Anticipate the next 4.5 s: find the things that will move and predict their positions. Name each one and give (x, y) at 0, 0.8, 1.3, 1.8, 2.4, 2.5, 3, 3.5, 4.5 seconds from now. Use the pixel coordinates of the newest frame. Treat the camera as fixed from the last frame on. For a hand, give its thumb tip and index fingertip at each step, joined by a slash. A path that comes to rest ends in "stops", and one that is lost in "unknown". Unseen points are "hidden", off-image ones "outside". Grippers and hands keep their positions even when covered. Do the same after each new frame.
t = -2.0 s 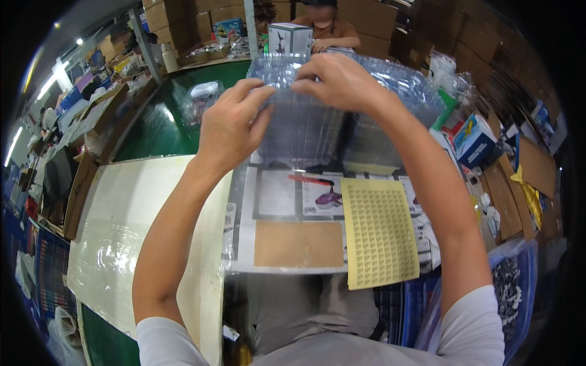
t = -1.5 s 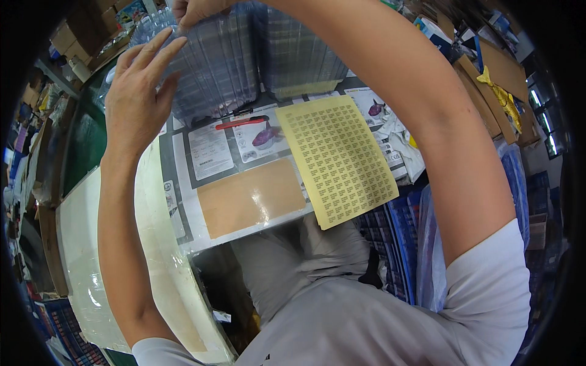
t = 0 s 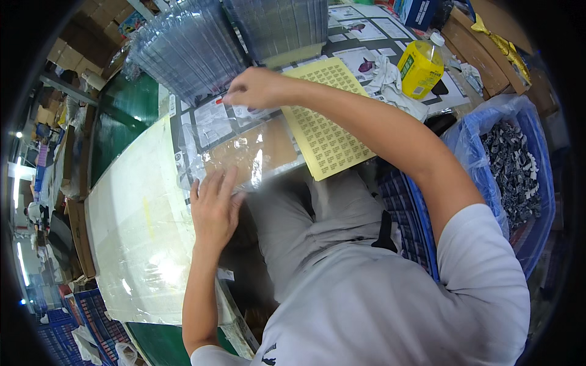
left hand: (241, 193)/(233, 166) (324, 192)/(328, 165) (321, 184)/(328, 160) (321, 181)/(329, 163) (316, 175)/(328, 160) (317, 175)/(328, 160) (314, 179)/(328, 162) (314, 176)/(327, 157) (315, 175)/(327, 156)
right hand: (226, 102)/(237, 104) (363, 170)/(360, 146) (353, 81)/(352, 78) (347, 67)/(343, 64) (344, 69)/(338, 67) (344, 69)/(339, 66) (345, 69)/(338, 68) (344, 69)/(338, 68) (341, 70)/(333, 69)

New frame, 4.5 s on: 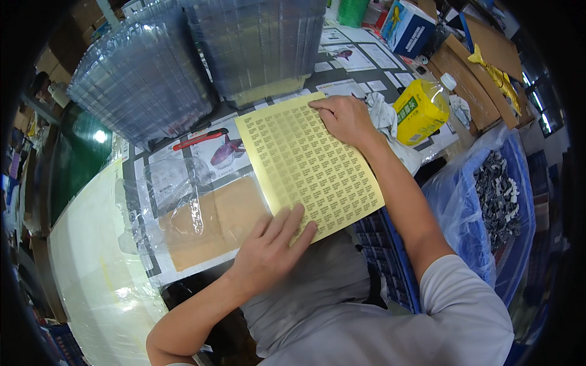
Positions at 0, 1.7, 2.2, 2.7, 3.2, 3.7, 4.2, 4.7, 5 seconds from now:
left hand: (294, 243)/(309, 222) (297, 243)/(310, 223) (297, 244)/(310, 222) (297, 244)/(312, 223) (300, 245)/(311, 222) (311, 235)/(312, 217) (341, 261)/(349, 246) (321, 245)/(315, 234) (280, 242)/(273, 237)
right hand: (324, 108)/(314, 105) (296, 115)/(284, 111) (287, 118)/(274, 114) (278, 122)/(265, 120) (271, 117)/(261, 107) (312, 141)/(303, 123) (306, 146)/(299, 128) (310, 214)/(295, 174) (310, 229)/(297, 200)

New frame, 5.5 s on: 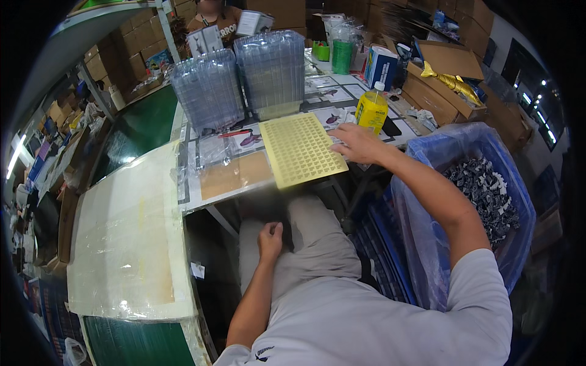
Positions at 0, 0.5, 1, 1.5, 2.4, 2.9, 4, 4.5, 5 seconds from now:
left hand: (280, 223)/(278, 224) (287, 235)/(283, 234) (284, 241)/(279, 237) (256, 255)/(244, 247) (261, 242)/(252, 234) (302, 189)/(303, 176) (294, 161)/(292, 164) (307, 182)/(307, 170) (301, 164)/(298, 166)
right hand: (334, 150)/(330, 136) (360, 149)/(360, 147) (352, 153)/(348, 153) (356, 154)/(354, 155) (356, 162)/(353, 161) (357, 172)/(355, 171) stops

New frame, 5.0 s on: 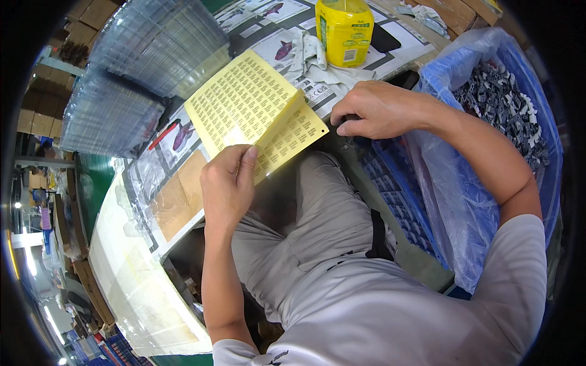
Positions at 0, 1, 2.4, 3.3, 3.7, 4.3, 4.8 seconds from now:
left hand: (252, 153)/(251, 153) (267, 162)/(266, 148) (255, 143)/(253, 133) (251, 200)/(233, 187) (253, 192)/(242, 184) (255, 191)/(248, 188) (259, 194)/(255, 191)
right hand: (344, 131)/(342, 124) (345, 131)/(346, 127) (323, 116)/(341, 120) (329, 113)/(318, 96) (331, 120)/(320, 98) (331, 115)/(322, 98) (342, 99)/(333, 85)

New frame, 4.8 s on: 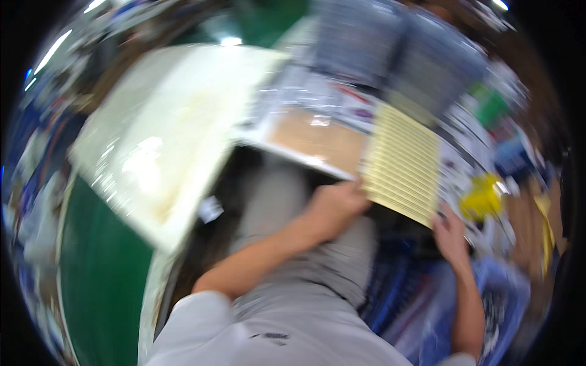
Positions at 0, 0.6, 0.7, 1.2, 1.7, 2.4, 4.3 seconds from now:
left hand: (358, 206)/(360, 201) (164, 251)/(148, 246) (145, 264)/(129, 264) (137, 274)/(141, 279) (156, 225)/(149, 220) (275, 124)/(275, 105) (213, 193)/(210, 198)
right hand: (437, 220)/(439, 207) (427, 179)/(435, 174) (426, 185)/(433, 183) (434, 194)/(429, 189) (433, 187)/(431, 180) (469, 286)/(488, 276) (438, 298)/(447, 295)

